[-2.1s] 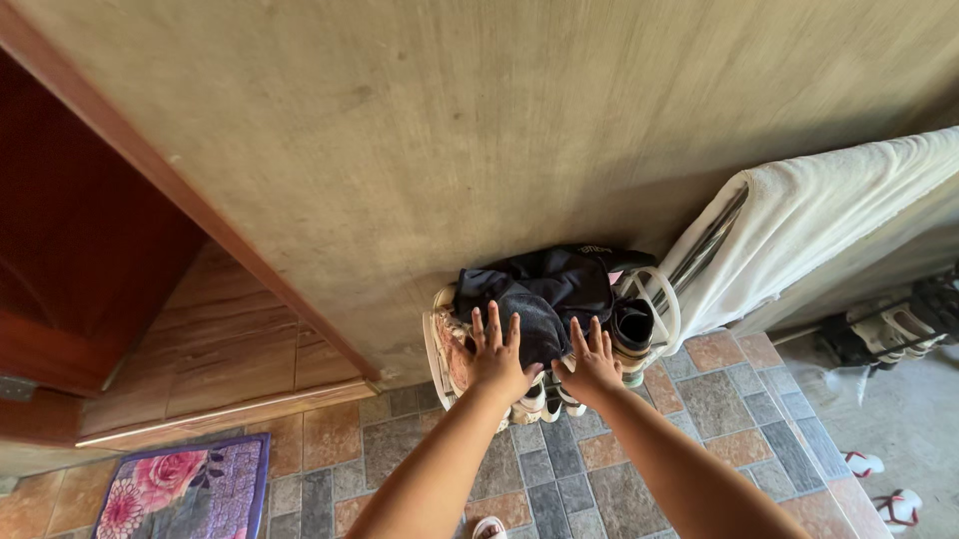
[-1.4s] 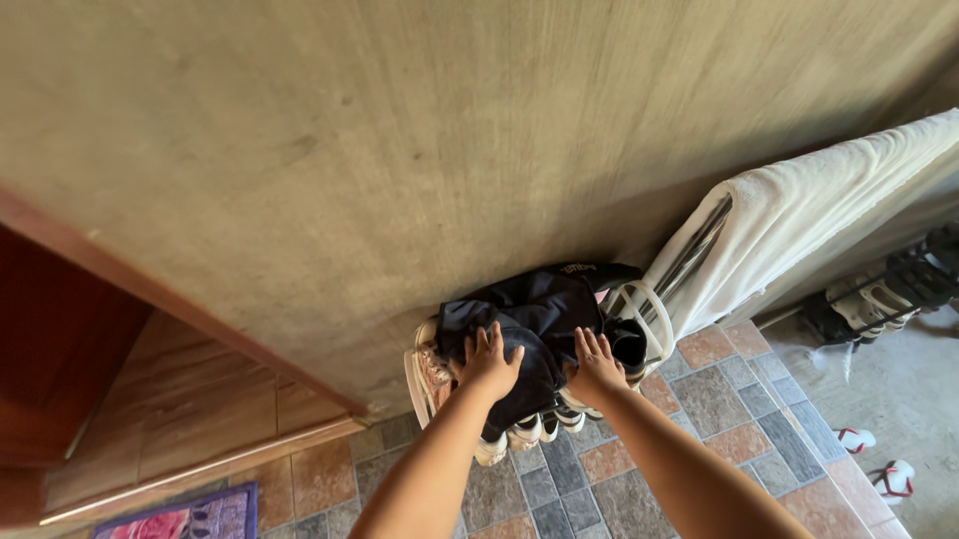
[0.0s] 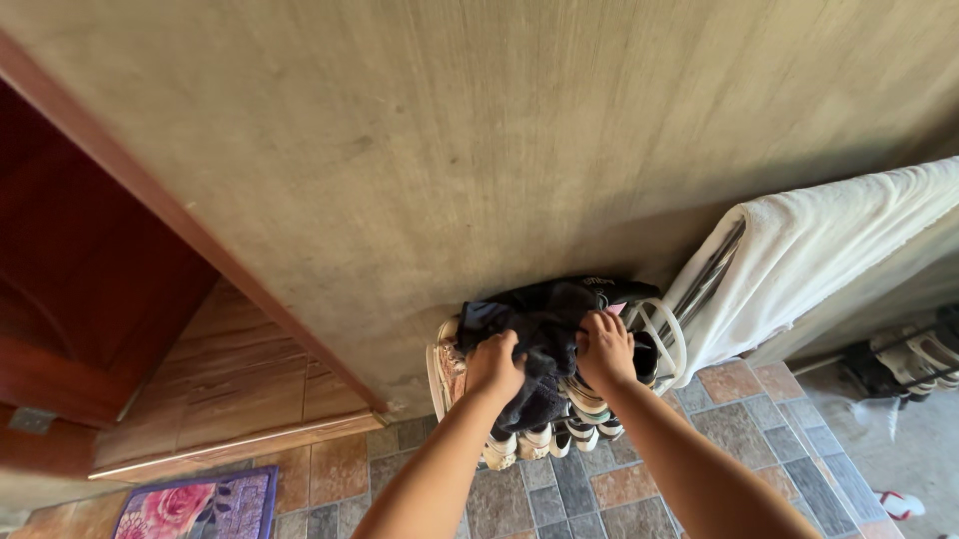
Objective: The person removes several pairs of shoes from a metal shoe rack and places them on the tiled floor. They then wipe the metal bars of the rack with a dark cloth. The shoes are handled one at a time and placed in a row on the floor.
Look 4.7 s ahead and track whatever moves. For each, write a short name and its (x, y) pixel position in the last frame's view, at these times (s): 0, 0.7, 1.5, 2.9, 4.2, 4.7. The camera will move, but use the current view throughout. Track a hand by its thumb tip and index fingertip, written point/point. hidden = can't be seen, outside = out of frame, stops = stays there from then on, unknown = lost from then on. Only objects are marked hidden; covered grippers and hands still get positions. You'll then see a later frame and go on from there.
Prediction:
dark gray cloth: (536, 352) (541, 346) (585, 451) (605, 343) (769, 225) (769, 225)
black AquaFlask bag: (602, 287) (602, 287) (602, 287) (602, 287) (602, 287) (575, 274)
pink silicone ring: (616, 308) (616, 308) (616, 308) (616, 308) (616, 308) (580, 306)
left hand: (526, 352)/(515, 338) (509, 295)/(524, 261) (595, 399)/(563, 300) (603, 292)/(631, 309) (541, 321)/(529, 281) (534, 294)/(534, 286)
right hand: (581, 331)/(586, 322) (589, 365)/(583, 348) (577, 372)/(566, 368) (605, 360)/(644, 304) (633, 270)/(632, 241) (596, 322)/(592, 299)

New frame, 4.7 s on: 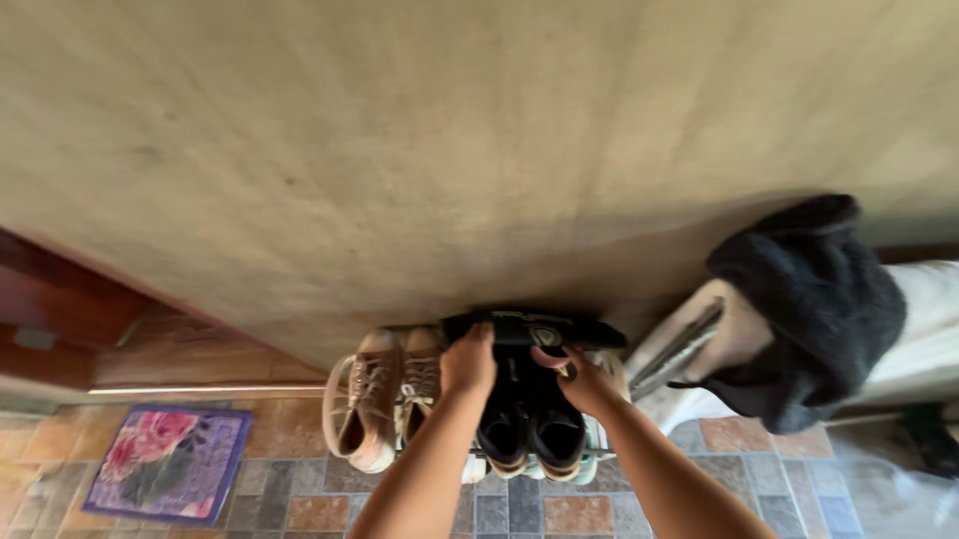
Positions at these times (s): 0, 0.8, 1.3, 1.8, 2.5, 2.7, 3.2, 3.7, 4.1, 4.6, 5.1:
black AquaFlask bag: (532, 331) (165, 500) outside outside outside outside outside outside (633, 523) (630, 513) (637, 516)
pink silicone ring: (548, 356) (599, 350) (454, 360) outside outside outside outside outside outside (636, 538) (635, 530)
left hand: (480, 344)/(486, 332) (390, 324)/(393, 277) (313, 372)/(349, 354) (486, 501)/(494, 460) outside outside outside outside/(602, 529) outside/(590, 518) outside/(584, 524) outside
right hand: (561, 381)/(566, 349) (607, 361)/(589, 361) (452, 404)/(452, 373) outside outside outside outside outside outside outside outside

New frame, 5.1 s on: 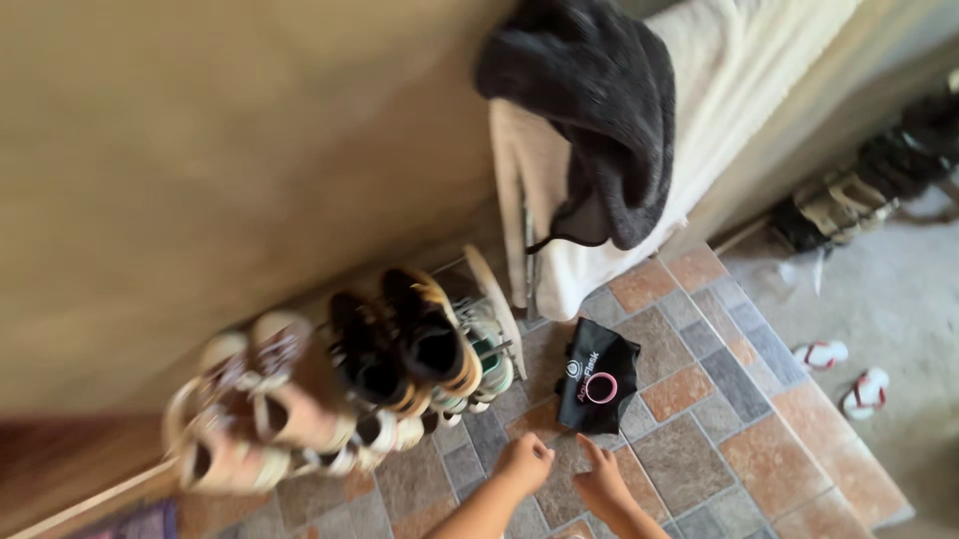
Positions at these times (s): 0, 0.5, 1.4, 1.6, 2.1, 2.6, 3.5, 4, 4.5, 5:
pink canvas sneaker: (225, 422) (225, 422) (231, 395) (218, 426) (51, 483) (183, 535) (288, 444) (303, 460) stops
pink canvas sneaker: (297, 389) (297, 389) (297, 389) (297, 389) (297, 389) (297, 389) (297, 389) (297, 389) (297, 389) (255, 359)
left hand: (554, 455)/(542, 459) (457, 477)/(447, 471) (247, 454)/(251, 445) (185, 464)/(185, 446) outside outside (280, 478)/(282, 473) (203, 504)/(185, 485) (284, 443)/(269, 408) (326, 397)/(322, 387)
right hand: (577, 478)/(578, 433) (476, 462)/(470, 420) (261, 513)/(261, 456) (256, 529)/(258, 464) outside/(169, 486) (235, 529)/(250, 495) (277, 448)/(292, 450) (182, 515)/(196, 488) (279, 458)/(258, 411) (342, 406)/(344, 367)

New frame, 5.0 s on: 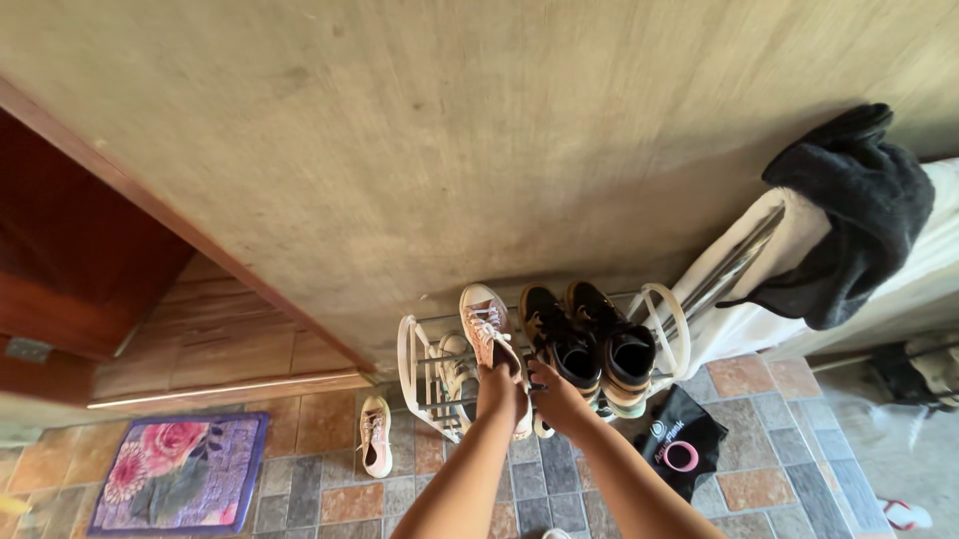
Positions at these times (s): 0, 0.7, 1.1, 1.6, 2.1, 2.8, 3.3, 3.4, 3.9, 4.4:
pink canvas sneaker: (376, 436) (376, 436) (376, 436) (376, 436) (362, 418) (348, 412) (336, 423) stops
pink canvas sneaker: (489, 332) (423, 426) (343, 464) (392, 451) (394, 419) (373, 406) (365, 420) stops
left hand: (518, 383)/(509, 373) (401, 465)/(388, 470) (335, 524)/(341, 491) (369, 487)/(366, 473) (377, 440)/(356, 453) (349, 446)/(340, 454) (373, 479)/(365, 474) (379, 474)/(376, 466) (455, 449)/(461, 453) (574, 384)/(556, 382)
right hand: (531, 396)/(531, 364) (396, 421)/(402, 440) (341, 491)/(342, 515) (392, 464)/(390, 468) (396, 440)/(394, 443) (366, 436)/(372, 420) (385, 482)/(398, 452) (391, 481)/(405, 450) (491, 456)/(512, 429) (584, 422)/(590, 396)

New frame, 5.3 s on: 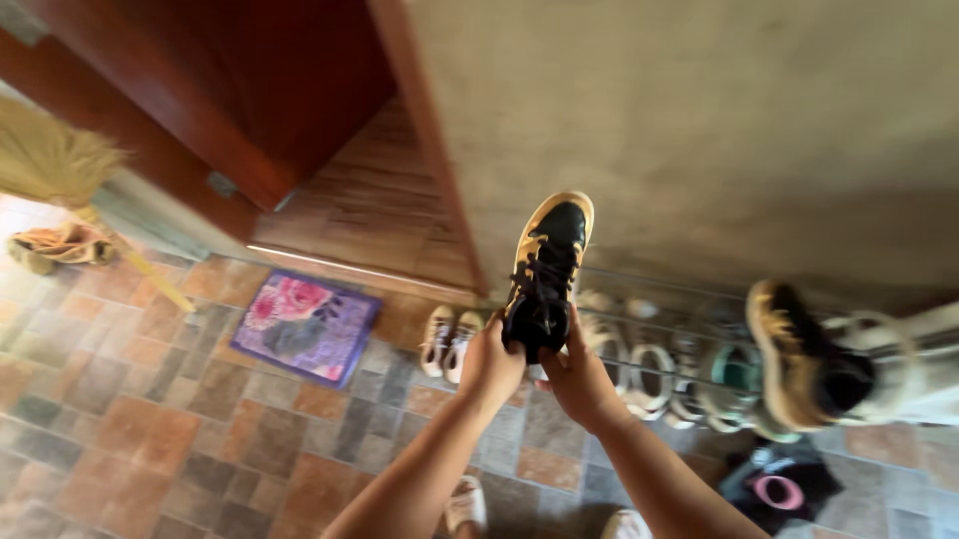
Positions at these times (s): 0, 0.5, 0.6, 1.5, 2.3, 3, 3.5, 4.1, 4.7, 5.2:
black and tan sneaker: (547, 277) (465, 346) (472, 344) (493, 353) stops
black and tan sneaker: (805, 359) (805, 359) (805, 359) (805, 359) (805, 359) (808, 366) (825, 321) (499, 308) (508, 349) (518, 346)
left hand: (514, 346)/(508, 318) (464, 386)/(456, 380) (467, 382)/(461, 375) (475, 382)/(472, 380) (611, 417)/(609, 415) (751, 388)/(738, 366) (736, 376)/(736, 339) (484, 355)/(485, 334) (500, 383)/(495, 378) (510, 371)/(506, 363)
right hand: (544, 357)/(578, 312) (469, 374)/(468, 359) (473, 366)/(471, 358) (493, 381)/(510, 367) (642, 442)/(670, 430) (798, 410)/(823, 381) (783, 394)/(791, 345) (518, 364)/(520, 337) (519, 389)/(525, 388) (529, 378)/(538, 372)

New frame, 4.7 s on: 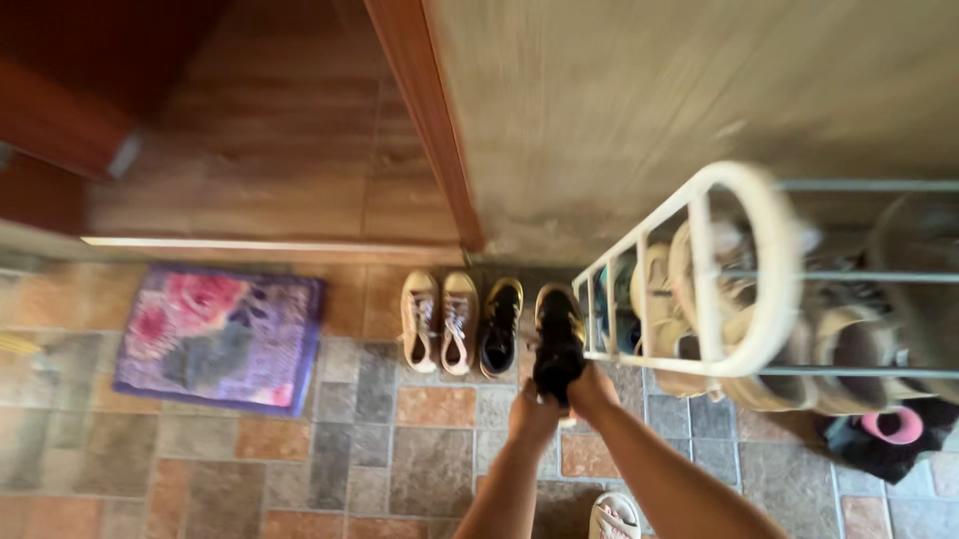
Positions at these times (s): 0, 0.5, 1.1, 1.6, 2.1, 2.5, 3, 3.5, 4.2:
black and tan sneaker: (557, 344) (549, 314) (565, 334) stops
white sneaker: (764, 337) (764, 337) (764, 337) (764, 337) (725, 333) (731, 484) (536, 496) (439, 407) (423, 387)
left hand: (547, 387)/(533, 375) (549, 356)/(537, 342) (611, 470)/(598, 446) (750, 403)/(713, 377) (702, 386)/(683, 384) (688, 517)/(692, 527) (533, 532)/(525, 536) (455, 451)/(456, 448) (455, 433)/(442, 424)
right hand: (570, 381)/(574, 374) (564, 347)/(571, 334) (638, 459)/(652, 432) (775, 476)/(786, 439) (811, 448)/(810, 413) (746, 511)/(726, 476) (552, 532)/(545, 510) (477, 435)/(481, 420) (480, 419)/(481, 409)

